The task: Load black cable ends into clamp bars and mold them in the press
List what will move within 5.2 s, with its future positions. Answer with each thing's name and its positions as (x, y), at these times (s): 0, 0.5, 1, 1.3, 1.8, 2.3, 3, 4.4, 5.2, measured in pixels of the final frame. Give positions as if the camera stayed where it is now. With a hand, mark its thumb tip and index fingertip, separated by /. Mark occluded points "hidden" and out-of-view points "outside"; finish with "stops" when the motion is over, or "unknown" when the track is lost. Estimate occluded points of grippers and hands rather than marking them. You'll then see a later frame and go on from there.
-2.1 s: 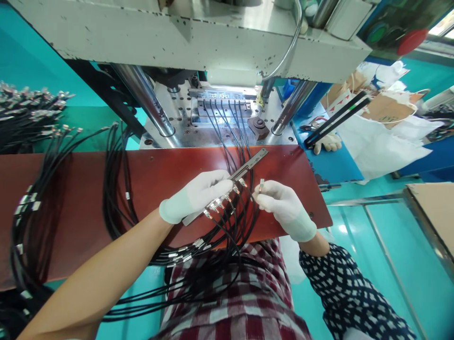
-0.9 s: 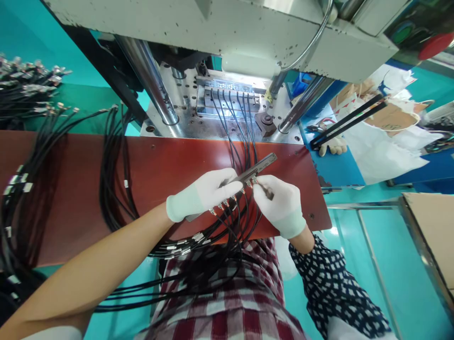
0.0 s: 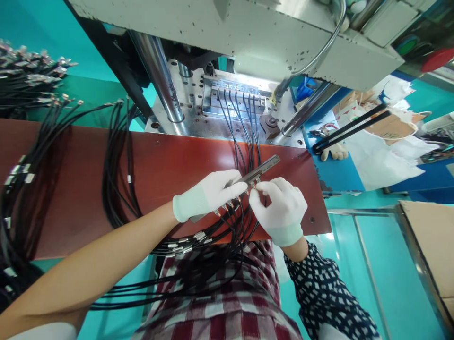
metal clamp bar: (243, 182) (241, 181) (240, 181) (240, 180) (240, 180) (241, 179) (240, 178) (259, 195) (269, 179)
bunch of black cables with metal ends: (238, 249) (235, 248) (232, 249) (229, 249) (226, 251) (226, 252) (222, 254) (254, 255) (261, 221)
bunch of black cables with white labels: (192, 242) (192, 242) (192, 242) (192, 242) (192, 242) (192, 242) (192, 242) (192, 242) (220, 211)
left hand: (248, 184)/(233, 193) (248, 183)/(232, 192) (246, 182)/(232, 192) (245, 182)/(231, 191) (243, 181)/(231, 191) (243, 181)/(229, 191) (243, 180)/(232, 190) (256, 177)/(243, 185) (244, 121)/(249, 128)
right hand: (258, 187)/(258, 191) (251, 194)/(254, 192) (244, 198)/(246, 194) (242, 194)/(241, 199) (235, 202)/(235, 205) (235, 202)/(235, 205) (231, 204)/(230, 207) (290, 192)/(282, 190) unknown

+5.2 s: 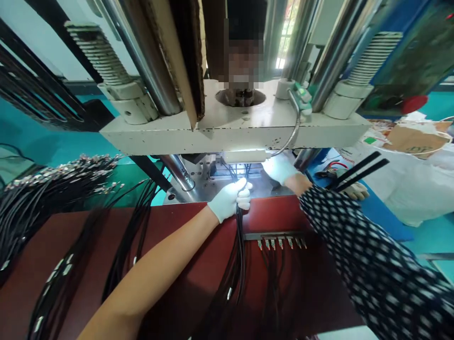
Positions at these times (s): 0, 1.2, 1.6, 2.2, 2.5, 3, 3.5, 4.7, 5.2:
metal clamp bar: hidden (235, 195) (235, 216) (233, 224) (230, 223) (245, 221) (247, 222) (232, 217) (227, 220)
bunch of black cables with white labels: (231, 288) outside (169, 319) outside hidden hidden hidden hidden hidden
bunch of black cables with white labels: (126, 250) (126, 250) (108, 321) outside hidden hidden hidden hidden hidden
white plastic molding runner: hidden hidden hidden hidden hidden (274, 172) (277, 218) (231, 222) (240, 240)
left hand: (245, 180)/(249, 188) (245, 318)/outside (151, 191)/(149, 183) outside (222, 228)/(227, 210) (225, 222)/(229, 214) (225, 225)/(226, 217) (225, 224)/(224, 222) (225, 224)/(223, 221)

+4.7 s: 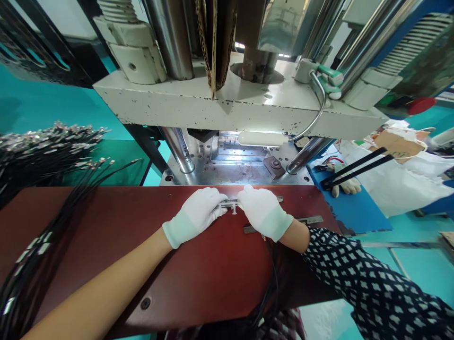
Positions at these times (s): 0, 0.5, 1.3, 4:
white plastic molding runner: (233, 207) (243, 224) (242, 225) (277, 190)
right hand: (245, 202)/(246, 205) (253, 211)/(250, 217) (254, 206)/(249, 214) (268, 189)/(266, 189)

